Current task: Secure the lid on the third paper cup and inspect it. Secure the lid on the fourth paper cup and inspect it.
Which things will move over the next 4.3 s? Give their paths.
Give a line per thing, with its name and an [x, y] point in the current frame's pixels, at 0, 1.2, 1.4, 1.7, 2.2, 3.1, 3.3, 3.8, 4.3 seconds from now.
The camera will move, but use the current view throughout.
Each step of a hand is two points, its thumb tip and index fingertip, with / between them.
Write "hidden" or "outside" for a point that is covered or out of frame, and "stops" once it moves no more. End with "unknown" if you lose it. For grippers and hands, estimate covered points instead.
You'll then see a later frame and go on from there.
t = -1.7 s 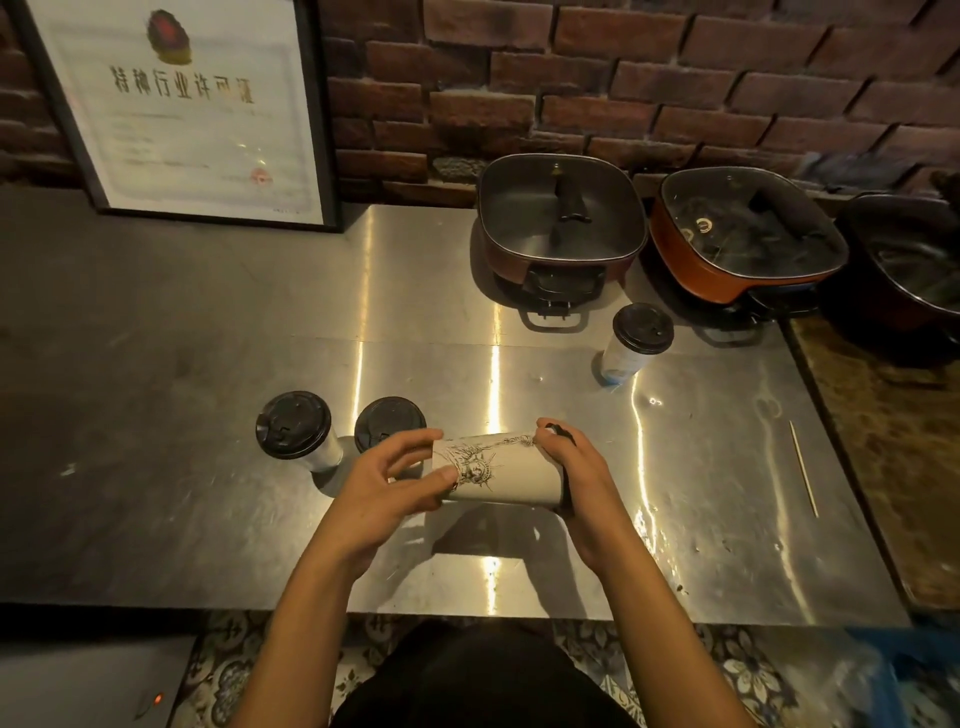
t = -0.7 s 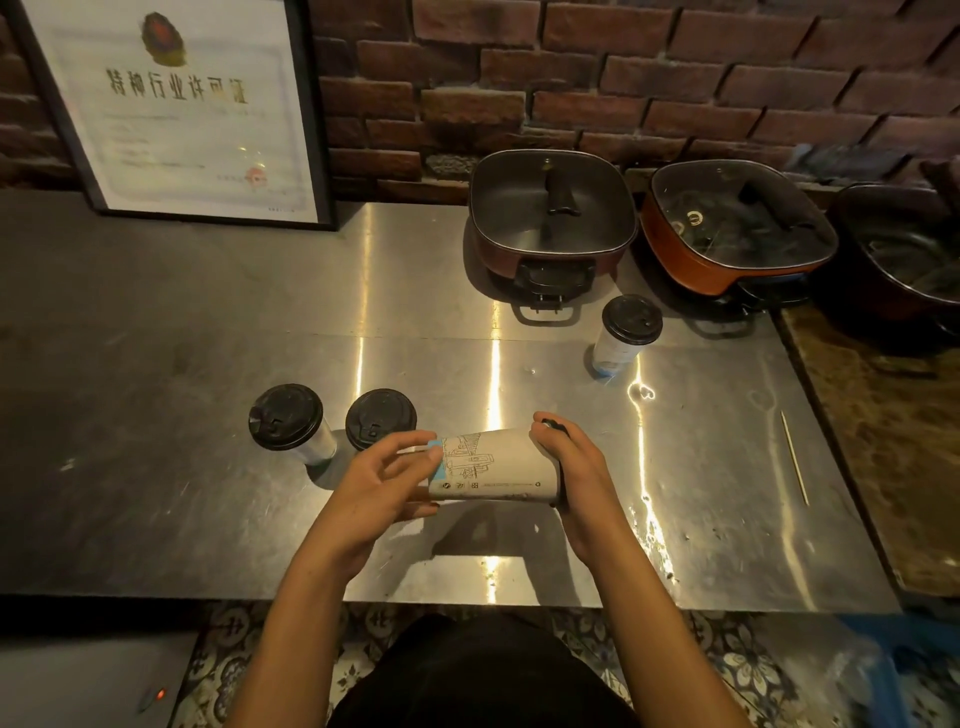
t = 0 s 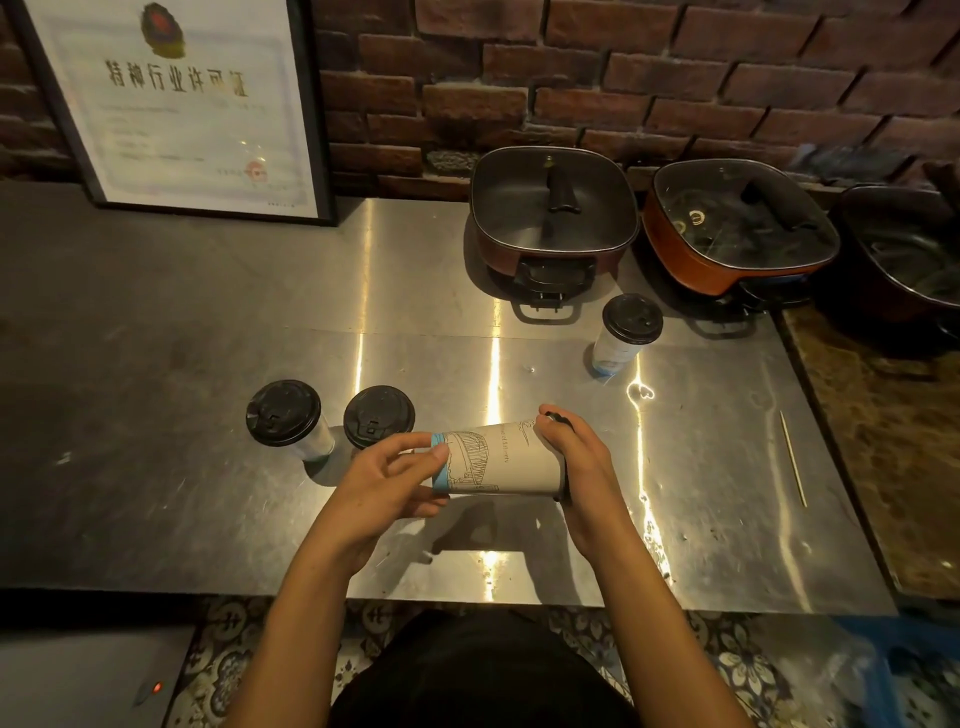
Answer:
white paper cup with black lid: [499, 459] [499, 449] [502, 452] [528, 459] [437, 466] [280, 503] stops
left hand: [442, 453]/[442, 436] [453, 487]/[450, 418] [463, 475]/[462, 406] [553, 484]/[553, 393] [399, 475]/[389, 416] [248, 524]/[264, 493] [248, 524]/[265, 495] [200, 500]/[213, 470] [395, 354]/[401, 324]
right hand: [541, 421]/[536, 407] [546, 414]/[534, 401] [549, 423]/[531, 415] [539, 427]/[497, 423] [485, 433]/[465, 428] [278, 482]/[301, 459] [277, 481]/[299, 461] [296, 474]/[321, 459] [507, 363]/[513, 353]

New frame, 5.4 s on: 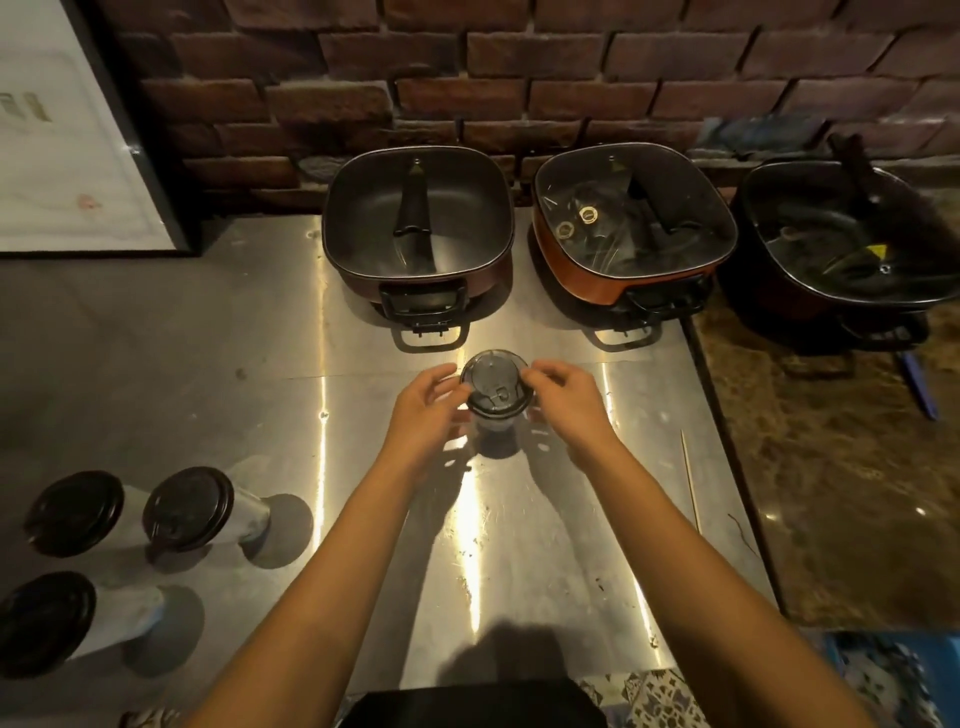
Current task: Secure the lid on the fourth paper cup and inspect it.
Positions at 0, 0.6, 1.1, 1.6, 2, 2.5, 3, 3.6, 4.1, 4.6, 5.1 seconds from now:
white paper cup with black lid: [497, 392] [480, 512] [482, 505] [482, 506] [493, 511] [493, 513] [496, 510] [491, 511] [496, 490] [445, 532] [367, 547]
left hand: [466, 382]/[458, 364] [442, 513]/[444, 489] [444, 445]/[459, 457] [430, 445]/[467, 459] [430, 425]/[464, 440] [421, 460]/[447, 457] [432, 468]/[468, 464] [406, 463]/[443, 456] [363, 501]/[400, 499] [369, 524]/[388, 532] [263, 564]/[291, 548]
right hand: [526, 371]/[521, 372] [508, 514]/[509, 510] [492, 438]/[480, 460] [498, 433]/[468, 473] [537, 479]/[518, 484] [530, 436]/[511, 442] [528, 442]/[498, 462] [477, 493]/[489, 444] [457, 502]/[471, 453] [482, 486]/[471, 481] [387, 503]/[379, 496]

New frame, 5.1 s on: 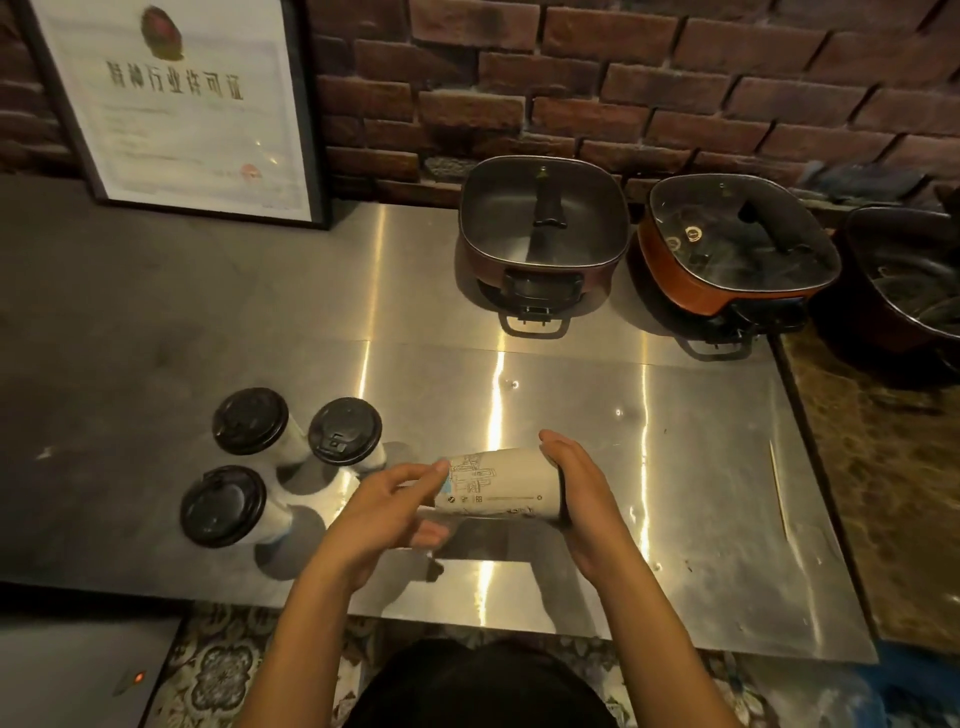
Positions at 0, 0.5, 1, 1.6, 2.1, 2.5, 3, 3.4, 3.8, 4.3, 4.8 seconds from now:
white paper cup with black lid: [501, 485] [413, 492] [355, 501] [355, 495] [371, 488] [372, 501] [396, 506] [360, 531] [324, 521] [316, 519] [334, 522]
left hand: [448, 468]/[450, 469] [365, 489]/[370, 457] [301, 486]/[310, 464] [294, 490]/[313, 459] [313, 494]/[320, 444] [345, 516]/[348, 443] [361, 510]/[373, 443] [334, 547]/[342, 522] [307, 536]/[307, 505] [282, 573]/[288, 545] [251, 564]/[226, 496]
right hand: [542, 440]/[530, 436] [461, 453]/[457, 435] [409, 462]/[410, 441] [405, 457]/[412, 429] [423, 449]/[428, 422] [426, 461]/[418, 447] [451, 479]/[422, 471] [344, 514]/[398, 473] [343, 512]/[354, 475] [322, 505]/[373, 473] [292, 568]/[361, 485]

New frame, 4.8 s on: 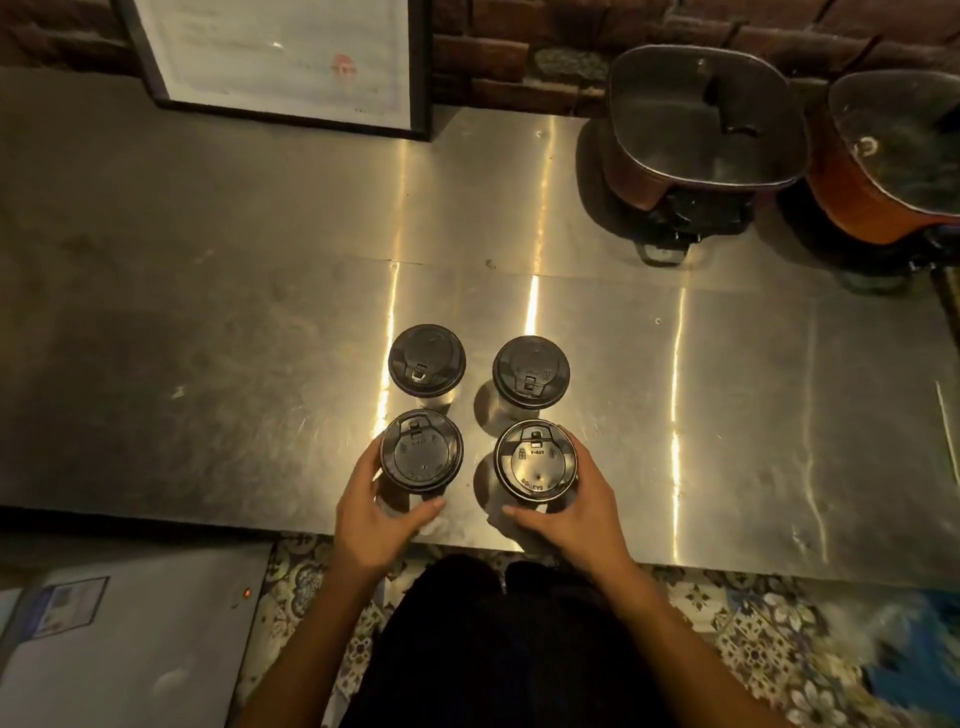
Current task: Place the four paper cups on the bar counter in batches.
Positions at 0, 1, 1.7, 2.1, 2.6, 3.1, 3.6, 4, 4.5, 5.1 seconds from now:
white paper cup with black lid: [420, 461] outside hidden hidden hidden hidden hidden hidden hidden hidden
white paper cup with black lid: [533, 468] outside hidden hidden hidden hidden hidden hidden hidden hidden
left hand: [448, 509]/[400, 440] outside/[749, 655] outside unknown
right hand: [500, 514]/[546, 430] outside unknown

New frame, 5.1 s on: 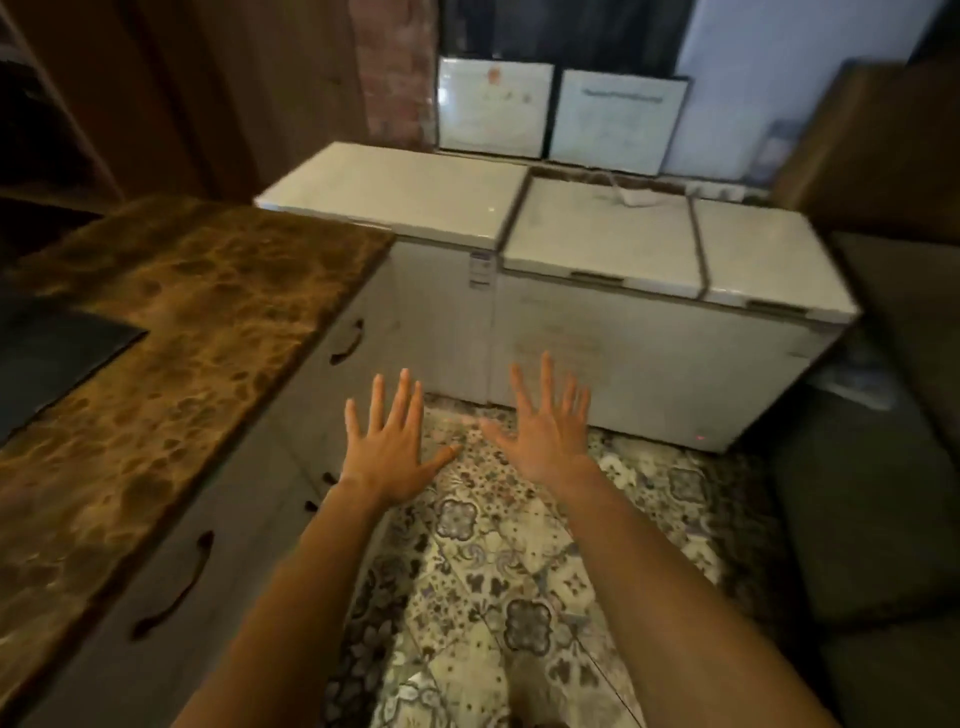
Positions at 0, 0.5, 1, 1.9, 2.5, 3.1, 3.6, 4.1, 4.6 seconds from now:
white paper cup with black lid: hidden outside outside outside outside [895, 397] [469, 382] outside outside
white paper cup with black lid: hidden outside outside outside outside outside [561, 355] [109, 368] outside
left hand: [458, 441]/[415, 382] [917, 501]/[862, 427] outside outside outside [923, 398]/[856, 397] [490, 373]/[458, 380] outside outside
right hand: [480, 417]/[515, 361] outside outside outside outside [958, 422]/[958, 425] [544, 364]/[556, 366] [73, 388]/[133, 381] outside

